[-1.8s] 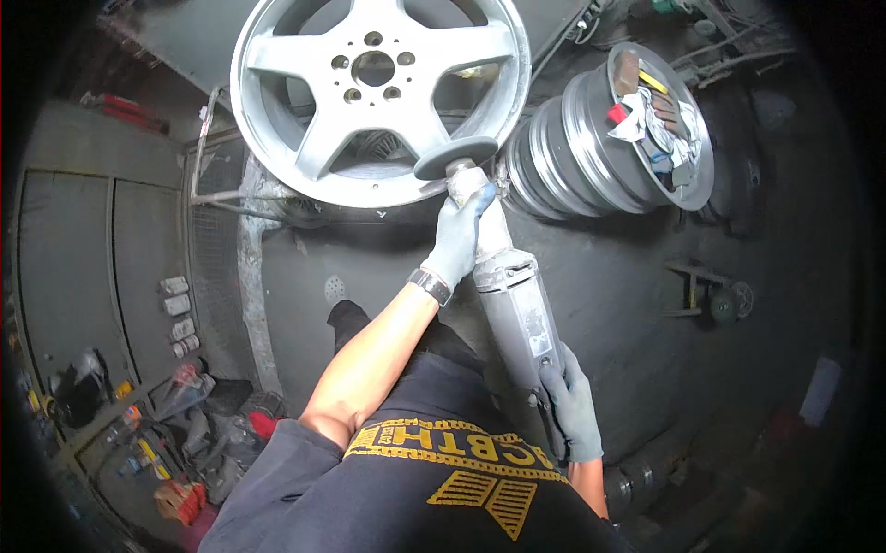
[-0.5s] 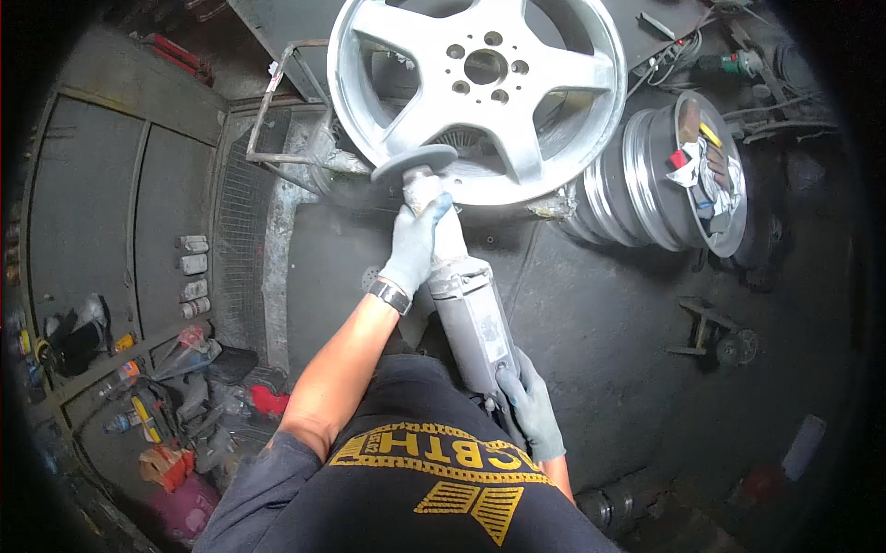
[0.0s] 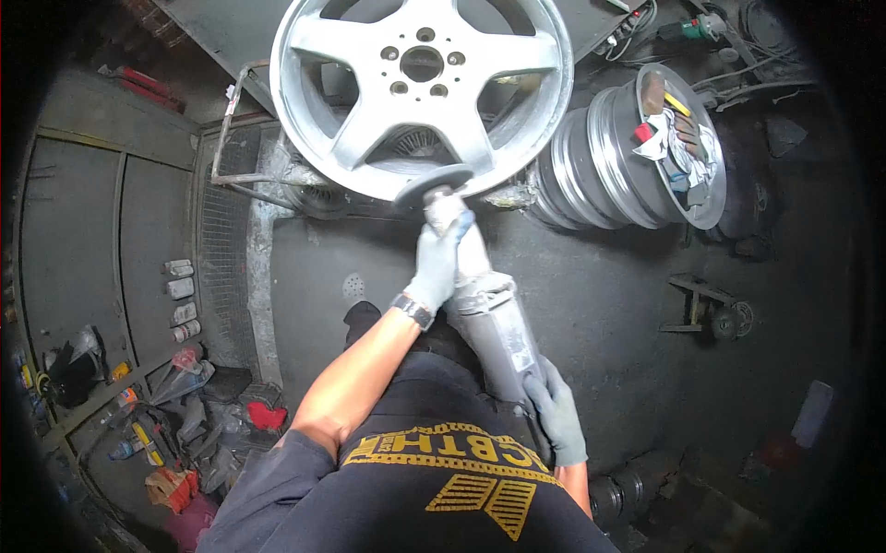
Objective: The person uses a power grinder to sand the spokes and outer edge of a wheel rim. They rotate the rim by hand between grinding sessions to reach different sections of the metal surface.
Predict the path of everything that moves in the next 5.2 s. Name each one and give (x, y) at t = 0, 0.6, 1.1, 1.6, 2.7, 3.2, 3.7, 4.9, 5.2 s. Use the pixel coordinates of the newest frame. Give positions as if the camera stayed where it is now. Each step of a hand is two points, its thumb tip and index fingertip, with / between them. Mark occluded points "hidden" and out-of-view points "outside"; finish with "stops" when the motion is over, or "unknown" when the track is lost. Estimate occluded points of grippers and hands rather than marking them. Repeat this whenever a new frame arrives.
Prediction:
large grey power grinder: (482, 293) (446, 290) (434, 286) (493, 302) (503, 300) (452, 297) (397, 275) (442, 296) (402, 279)
left hand: (466, 212)/(463, 208) (426, 209)/(424, 205) (405, 206)/(403, 200) (481, 221)/(471, 217) (489, 233)/(476, 213) (426, 233)/(415, 213) (361, 216)/(358, 205) (408, 241)/(408, 230) (361, 223)/(368, 217)
right hand: (527, 374)/(526, 354) (495, 367)/(496, 345) (490, 355)/(492, 337) (527, 372)/(527, 354) (535, 356)/(537, 337) (495, 345)/(502, 325) (449, 324)/(465, 300) (486, 341)/(500, 315) (458, 325)/(474, 299)

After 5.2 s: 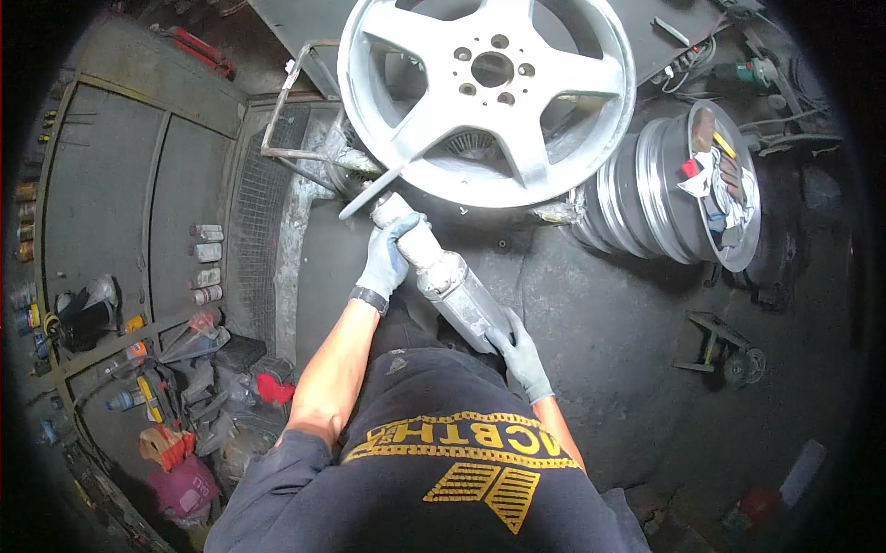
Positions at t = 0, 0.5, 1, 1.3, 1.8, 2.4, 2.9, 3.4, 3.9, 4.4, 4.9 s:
large grey power grinder: (443, 276) (538, 308) (480, 294) (437, 264) (529, 312) (437, 273) (385, 274) (372, 253) (397, 244) (382, 251) (372, 272)
left hand: (412, 216)/(419, 211) (535, 241)/(523, 223) (473, 220)/(460, 197) (422, 189)/(416, 172) (538, 235)/(529, 227) (440, 193)/(441, 183) (374, 197)/(374, 195) (327, 193)/(333, 183) (331, 198)/(340, 194) (323, 200)/(332, 196) (342, 204)/(349, 201)
right hand: (490, 330)/(508, 307) (561, 366)/(563, 350) (516, 352)/(514, 338) (484, 327)/(488, 312) (549, 381)/(543, 370) (469, 353)/(468, 345) (432, 340)/(451, 328) (581, 172)/(597, 177) (609, 51)/(613, 67) (606, 120)/(599, 132) (429, 316)/(450, 291)

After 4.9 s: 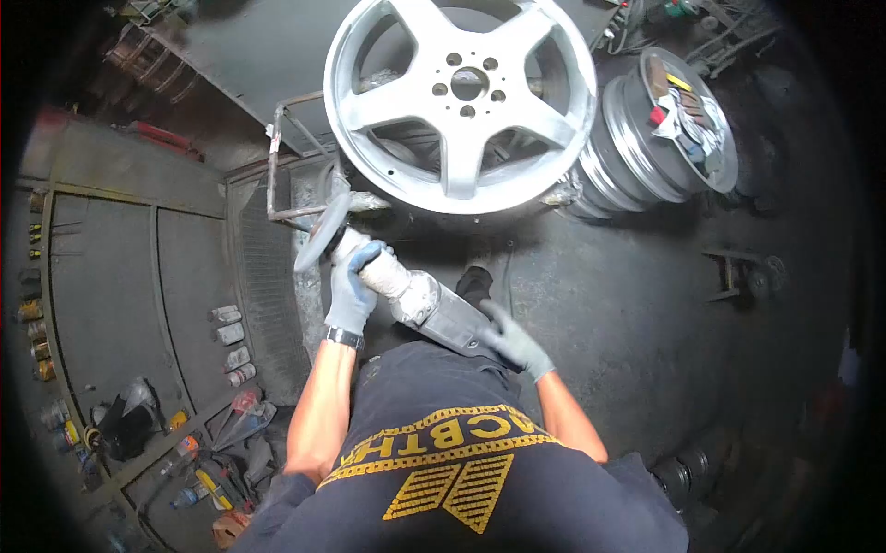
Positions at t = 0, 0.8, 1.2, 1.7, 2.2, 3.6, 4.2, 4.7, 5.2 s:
large grey power grinder: (415, 299) (572, 275) (509, 291) (486, 294) (563, 292) (547, 306) (584, 283) (571, 286) (510, 277)
left hand: (371, 243)/(376, 239) (559, 202)/(557, 200) (498, 215)/(500, 216) (473, 216)/(472, 216) (550, 216)/(545, 217) (520, 250)/(503, 235) (566, 227)/(546, 210) (542, 237)/(528, 224) (467, 235)/(462, 225)
right hand: (479, 323)/(488, 296) (587, 383)/(598, 343) (525, 402)/(549, 359) (512, 403)/(534, 357) (575, 396)/(600, 353) (590, 366)/(598, 332) (618, 326)/(618, 309) (610, 322)/(612, 302) (566, 308)/(569, 285)

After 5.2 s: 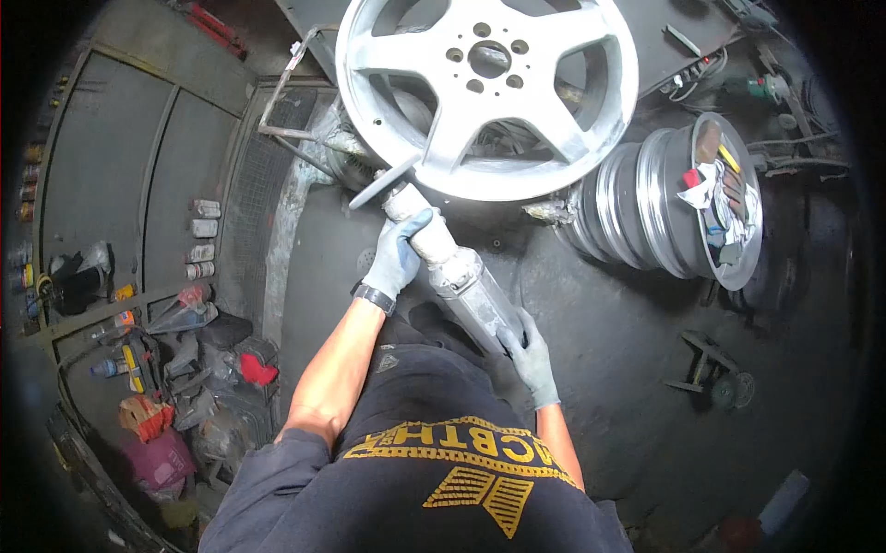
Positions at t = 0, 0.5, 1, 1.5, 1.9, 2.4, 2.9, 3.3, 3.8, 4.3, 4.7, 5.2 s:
large grey power grinder: (455, 272) (533, 311) (455, 286) (467, 291) (500, 309) (410, 267) (479, 302) (421, 286) (368, 257) (435, 297) (374, 255) (466, 306)
left hand: (425, 211)/(427, 200) (527, 248)/(525, 230) (433, 220)/(436, 206) (454, 218)/(453, 207) (517, 229)/(509, 221) (412, 184)/(412, 173) (497, 221)/(491, 215) (456, 212)/(454, 206) (403, 182)/(405, 179) (470, 222)/(466, 215) (388, 175)/(393, 163) (483, 227)/(480, 217)
right hand: (502, 329)/(519, 307) (551, 370)/(566, 353) (488, 346)/(511, 326) (499, 359)/(518, 341) (514, 387)/(514, 377) (443, 353)/(454, 341) (489, 392)/(491, 379) (411, 378)/(409, 372) (367, 354)/(374, 343) (428, 392)/(438, 381) (391, 352)/(409, 340) (482, 394)/(491, 381)

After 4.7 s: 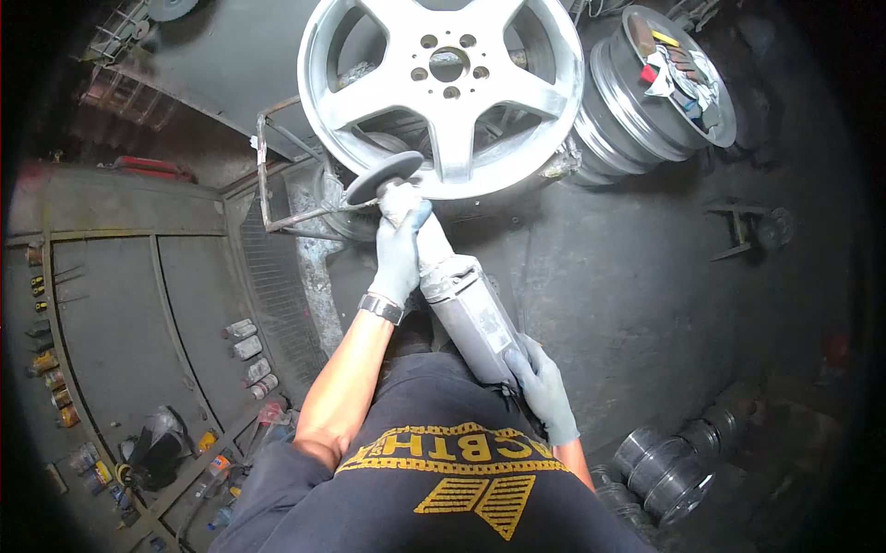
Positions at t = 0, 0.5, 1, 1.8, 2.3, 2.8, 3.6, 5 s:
large grey power grinder: (451, 278) (548, 278) (511, 279) (576, 268) (513, 279) (403, 254) (397, 244) (448, 274)
left hand: (426, 204)/(419, 193) (527, 206)/(517, 199) (482, 210)/(468, 200) (545, 214)/(531, 199) (478, 229)/(469, 213) (354, 206)/(353, 194) (324, 219)/(333, 218) (406, 209)/(408, 199)
right hand: (513, 350)/(517, 333) (598, 342)/(597, 329) (570, 336)/(572, 320) (617, 312)/(615, 295) (568, 315)/(567, 293) (470, 297)/(482, 271) (548, 19)/(572, 24) (496, 328)/(504, 287)

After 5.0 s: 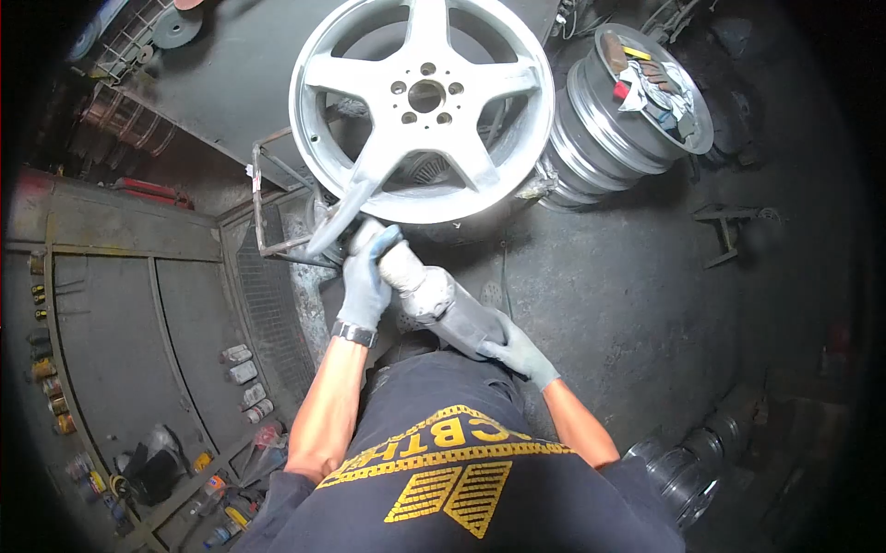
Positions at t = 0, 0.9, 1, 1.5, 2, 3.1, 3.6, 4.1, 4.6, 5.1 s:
large grey power grinder: (429, 294) (553, 265) (541, 272) (453, 289) (544, 269) (444, 276) (545, 272) (466, 285) (547, 274) (541, 274)
left hand: (387, 234)/(389, 225) (525, 194)/(522, 195) (515, 200)/(511, 202) (429, 214)/(432, 217) (515, 198)/(514, 199) (413, 205)/(413, 203) (516, 201)/(514, 205) (427, 217)/(428, 215) (505, 208)/(501, 208) (495, 211)/(490, 209)
right hand: (477, 345)/(485, 307) (603, 330)/(596, 320) (589, 340)/(582, 332) (508, 359)/(505, 348) (594, 338)/(588, 327) (508, 342)/(504, 329) (593, 340)/(587, 327) (530, 344)/(529, 329) (604, 327)/(600, 314) (603, 319)/(598, 305)

